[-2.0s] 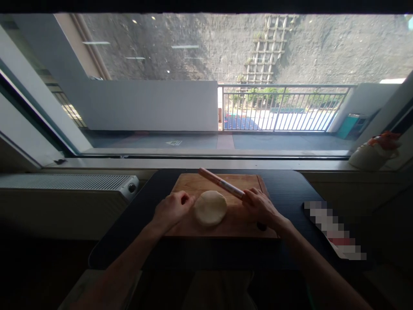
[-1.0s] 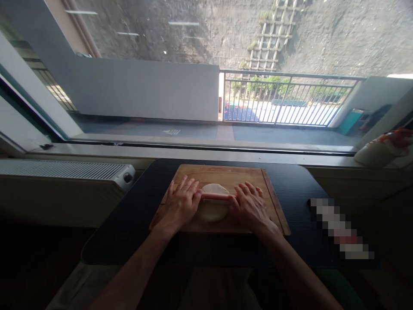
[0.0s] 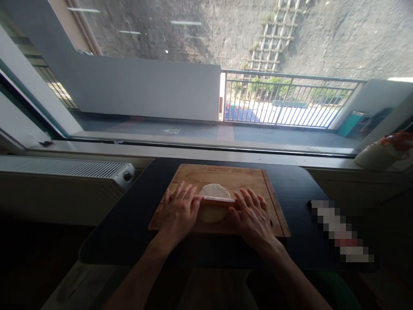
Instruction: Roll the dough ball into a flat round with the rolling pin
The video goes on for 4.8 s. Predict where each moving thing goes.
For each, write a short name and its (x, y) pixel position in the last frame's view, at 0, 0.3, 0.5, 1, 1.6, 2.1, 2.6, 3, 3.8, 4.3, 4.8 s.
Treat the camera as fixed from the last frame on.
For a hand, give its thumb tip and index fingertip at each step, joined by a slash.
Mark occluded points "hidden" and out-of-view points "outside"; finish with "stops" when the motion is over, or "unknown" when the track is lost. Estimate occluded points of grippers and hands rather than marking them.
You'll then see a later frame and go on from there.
wooden rolling pin: (216, 201) (216, 194) (217, 196) (217, 193) (215, 207) (215, 214) (214, 211) (214, 209) (215, 204) (216, 198) (216, 203)
left hand: (201, 194)/(200, 184) (202, 191)/(199, 182) (202, 192)/(199, 180) (204, 185)/(200, 176) (203, 198)/(201, 185) (203, 207)/(201, 192) (202, 207)/(201, 190) (203, 202)/(201, 186) (204, 196)/(200, 181) (204, 189)/(201, 175) (205, 189)/(202, 175)
right hand: (233, 203)/(235, 190) (234, 196)/(237, 187) (233, 200)/(236, 187) (234, 190)/(237, 183) (233, 204)/(233, 193) (232, 213)/(231, 199) (230, 211)/(231, 196) (230, 209)/(232, 195) (231, 201)/(232, 192) (231, 193)/(233, 189) (230, 192)/(232, 191)

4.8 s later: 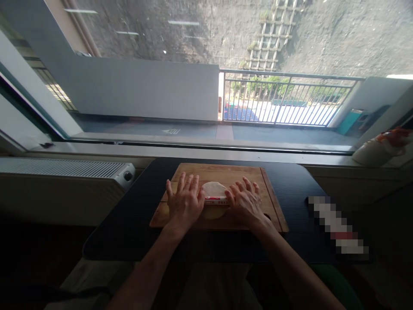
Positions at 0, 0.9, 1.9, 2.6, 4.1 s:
wooden rolling pin: (214, 201) (216, 196) (215, 191) (216, 191) (216, 187)
left hand: (203, 187)/(200, 174) (203, 185)/(200, 174) (206, 183)/(203, 172) (206, 184)/(203, 173) (209, 177)/(206, 173)
right hand: (228, 189)/(230, 188) (231, 191)/(230, 189) (230, 183)/(232, 188) (231, 186)/(232, 188) (225, 179)/(227, 183)

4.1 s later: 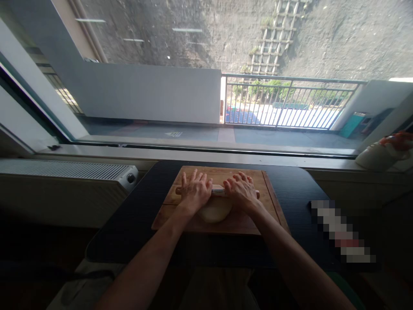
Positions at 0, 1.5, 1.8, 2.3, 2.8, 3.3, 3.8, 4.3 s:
wooden rolling pin: (217, 191) (218, 183) (227, 181) (245, 175) (246, 176) (243, 175) (224, 196) (218, 201)
left hand: (211, 182)/(208, 177) (212, 164)/(210, 169) (209, 186)/(208, 188) (225, 188)/(218, 187) (223, 189)/(223, 188) (213, 198)/(212, 190) (196, 204)/(200, 200) (206, 198)/(207, 189)
right hand: (227, 184)/(228, 187) (225, 184)/(229, 178) (236, 188)/(238, 186) (251, 184)/(250, 178) (251, 183)/(251, 179) (249, 184)/(249, 180) (241, 204)/(239, 199) (233, 199)/(235, 199)

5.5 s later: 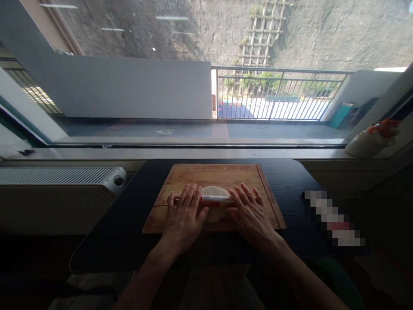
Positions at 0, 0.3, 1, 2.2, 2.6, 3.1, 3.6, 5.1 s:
left hand: (205, 211)/(201, 191) (205, 215)/(203, 195) (206, 209)/(203, 190) (205, 198)/(202, 182) (206, 194)/(203, 180) (207, 193)/(203, 180) (207, 190)/(203, 178) (209, 181)/(205, 173)
right hand: (230, 211)/(230, 193) (229, 215)/(230, 195) (228, 211)/(230, 192) (229, 200)/(231, 187) (229, 195)/(232, 184) (229, 194)/(231, 184) (228, 194)/(230, 184) (229, 188)/(231, 182)

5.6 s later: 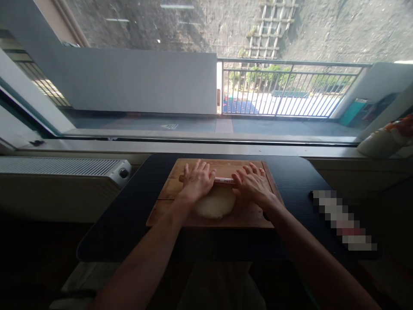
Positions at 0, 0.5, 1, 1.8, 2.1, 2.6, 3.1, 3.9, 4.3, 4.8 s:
wooden rolling pin: (222, 181) (220, 190) (215, 207) (248, 182) (248, 183) (231, 182) (218, 193) (219, 194) (219, 198) (219, 190)
round of white dough: (215, 200) (215, 200) (215, 200) (217, 201) (224, 189) (217, 201) stops
left hand: (215, 172)/(212, 167) (210, 189)/(210, 179) (186, 190)/(192, 183) (222, 192)/(215, 188) (225, 177)/(221, 176) (187, 176)/(186, 176) (205, 186)/(204, 178) (207, 191)/(205, 178) (206, 195)/(205, 179) (207, 182)/(204, 170)
right hand: (235, 177)/(237, 176) (234, 197)/(238, 182) (244, 215)/(237, 204) (261, 194)/(261, 191) (261, 195)/(261, 190) (252, 196)/(249, 190) (234, 190)/(234, 182) (234, 196)/(237, 183) (235, 199)/(238, 184) (233, 186)/(236, 179)

